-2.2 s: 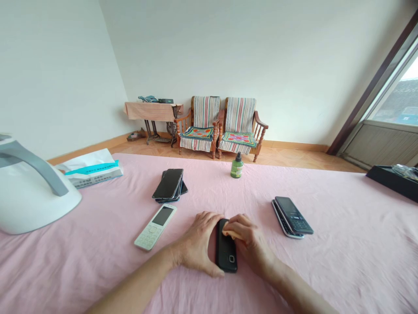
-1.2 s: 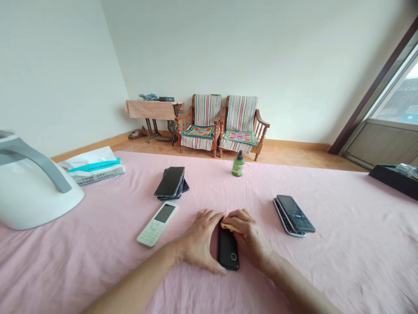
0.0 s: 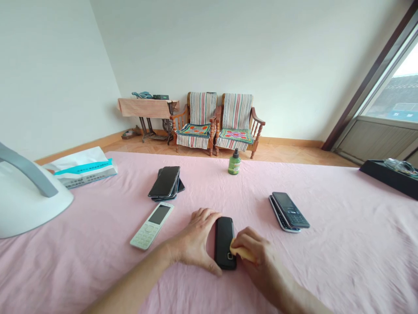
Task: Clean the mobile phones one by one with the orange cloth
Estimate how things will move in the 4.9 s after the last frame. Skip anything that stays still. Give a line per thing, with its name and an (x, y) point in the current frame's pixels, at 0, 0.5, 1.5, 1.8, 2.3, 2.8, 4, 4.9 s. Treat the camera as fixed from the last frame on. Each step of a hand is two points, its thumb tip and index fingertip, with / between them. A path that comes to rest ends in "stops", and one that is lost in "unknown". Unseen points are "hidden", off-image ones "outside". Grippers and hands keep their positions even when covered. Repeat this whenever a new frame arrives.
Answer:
orange cloth: (241, 252) (246, 269) (224, 232) (227, 227) (222, 227) (234, 274) (242, 265) (247, 271)
right hand: (244, 252)/(234, 256) (250, 269)/(238, 266) (225, 232)/(217, 241) (227, 229)/(219, 238) (220, 223)/(215, 231) (233, 265)/(224, 276) (244, 263)/(231, 272) (250, 266)/(242, 279)

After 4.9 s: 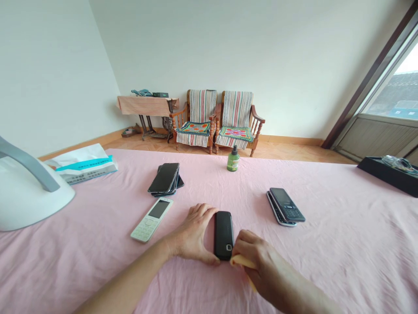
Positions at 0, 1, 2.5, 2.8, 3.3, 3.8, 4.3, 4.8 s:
orange cloth: (243, 262) (233, 255) (224, 226) (224, 248) (217, 250) (232, 220) (232, 218) (230, 215)
right hand: (246, 257)/(238, 268) (239, 253)/(224, 259) (232, 231)/(219, 235) (235, 245)/(219, 249) (228, 247)/(212, 254) (234, 222)/(224, 220) (235, 220)/(227, 221) (238, 218)/(230, 223)

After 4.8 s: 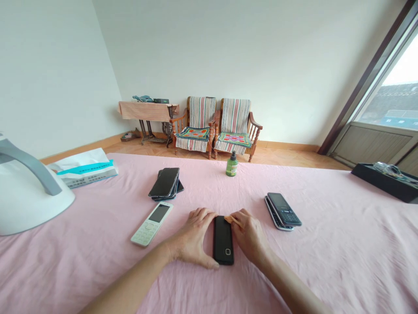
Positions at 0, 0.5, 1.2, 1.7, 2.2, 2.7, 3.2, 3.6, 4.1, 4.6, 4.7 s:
orange cloth: (229, 219) (232, 218) (229, 253) (264, 249) (279, 246) (271, 256) (267, 246) (249, 236) (260, 247) (279, 252) (280, 252)
black touchscreen phone: (223, 240) (224, 241) (222, 238) (222, 233) (233, 235) (228, 234) (236, 235) (234, 236) (234, 235) (236, 233) (242, 230)
left hand: (218, 272)/(223, 219) (218, 273)/(223, 219) (217, 270)/(223, 219) (219, 253)/(223, 205) (234, 268)/(237, 204) (225, 266)/(224, 212) (232, 265)/(226, 209) (217, 216)/(216, 213) (232, 269)/(228, 208) (233, 260)/(234, 205) (242, 256)/(240, 201)
right hand: (237, 222)/(229, 227) (235, 216)/(231, 222) (240, 255)/(225, 258) (258, 232)/(258, 244) (275, 230)/(269, 230) (262, 241)/(265, 256) (259, 238)/(259, 252) (249, 231)/(247, 240) (259, 241)/(256, 249) (280, 242)/(276, 251) (280, 244)/(274, 253)

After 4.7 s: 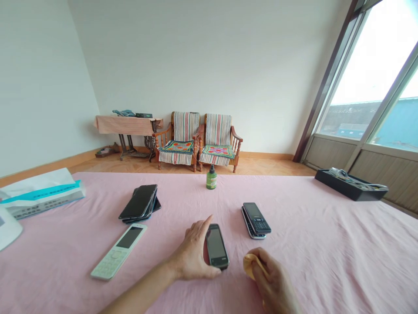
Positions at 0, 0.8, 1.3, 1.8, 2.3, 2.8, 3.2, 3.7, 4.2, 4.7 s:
orange cloth: (251, 264) (252, 265) (249, 267) (253, 272) (251, 268) (241, 256) (215, 242) (214, 247) (210, 246) (206, 261)
black touchscreen phone: (216, 246) (240, 226) stops
white keypad phone: (120, 250) (120, 250) (121, 253) (120, 253) (165, 249) (199, 258) (199, 266) (198, 267) (198, 269) (197, 271)
left hand: (217, 276)/(215, 216) (230, 244)/(228, 211) (124, 264)/(124, 235) (112, 274)/(110, 257) (156, 262)/(158, 247) (192, 283)/(193, 252) (196, 299)/(193, 271) (196, 302)/(193, 273) (198, 306)/(191, 277) (202, 313)/(190, 279)
right hand: (250, 256)/(248, 267) (250, 257)/(248, 269) (247, 263)/(247, 274) (246, 267)/(248, 274) (248, 262)/(248, 273) (240, 254)/(237, 259) (214, 238)/(209, 246) (213, 247)/(205, 252) (210, 247)/(201, 253) (206, 257)/(196, 265)

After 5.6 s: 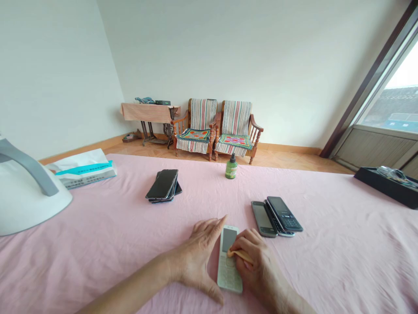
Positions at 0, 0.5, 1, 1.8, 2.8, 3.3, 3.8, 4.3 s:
orange cloth: (240, 255) (228, 230) (222, 236) (235, 263) (227, 264) (236, 263) (243, 263) (227, 268)
left hand: (224, 312)/(227, 218) (228, 300)/(219, 209) (227, 300)/(219, 209) (228, 303)/(223, 212) (228, 300)/(226, 213) (228, 301)/(226, 213) (228, 303)/(226, 214) (229, 305)/(226, 213)
right hand: (242, 257)/(230, 258) (227, 229)/(219, 234) (224, 234)/(213, 236) (239, 263)/(226, 268) (234, 261)/(223, 271) (240, 261)/(229, 269) (242, 261)/(234, 271) (231, 261)/(218, 270)

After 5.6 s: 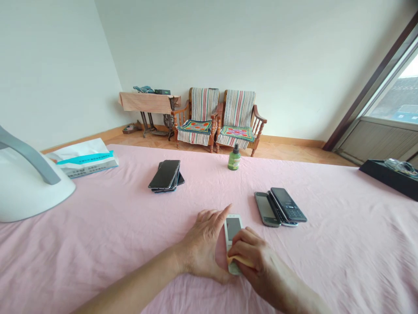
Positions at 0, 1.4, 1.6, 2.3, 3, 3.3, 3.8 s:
orange cloth: (236, 259) (242, 258) (234, 244) (245, 246) (233, 250) (240, 251) (241, 252)
white keypad phone: (234, 242) (233, 236) (232, 227) (236, 227) stops
left hand: (233, 285)/(233, 205) (234, 273)/(235, 218) (233, 264)/(234, 228) (219, 238)/(237, 229) (218, 234)/(234, 232) (224, 239)/(235, 233) (228, 224)/(235, 207)
right hand: (239, 255)/(231, 268) (245, 255)/(234, 264) (238, 242)/(230, 252) (253, 243)/(243, 252) (240, 247)/(232, 259) (246, 248)/(240, 259) (247, 248)/(240, 260)

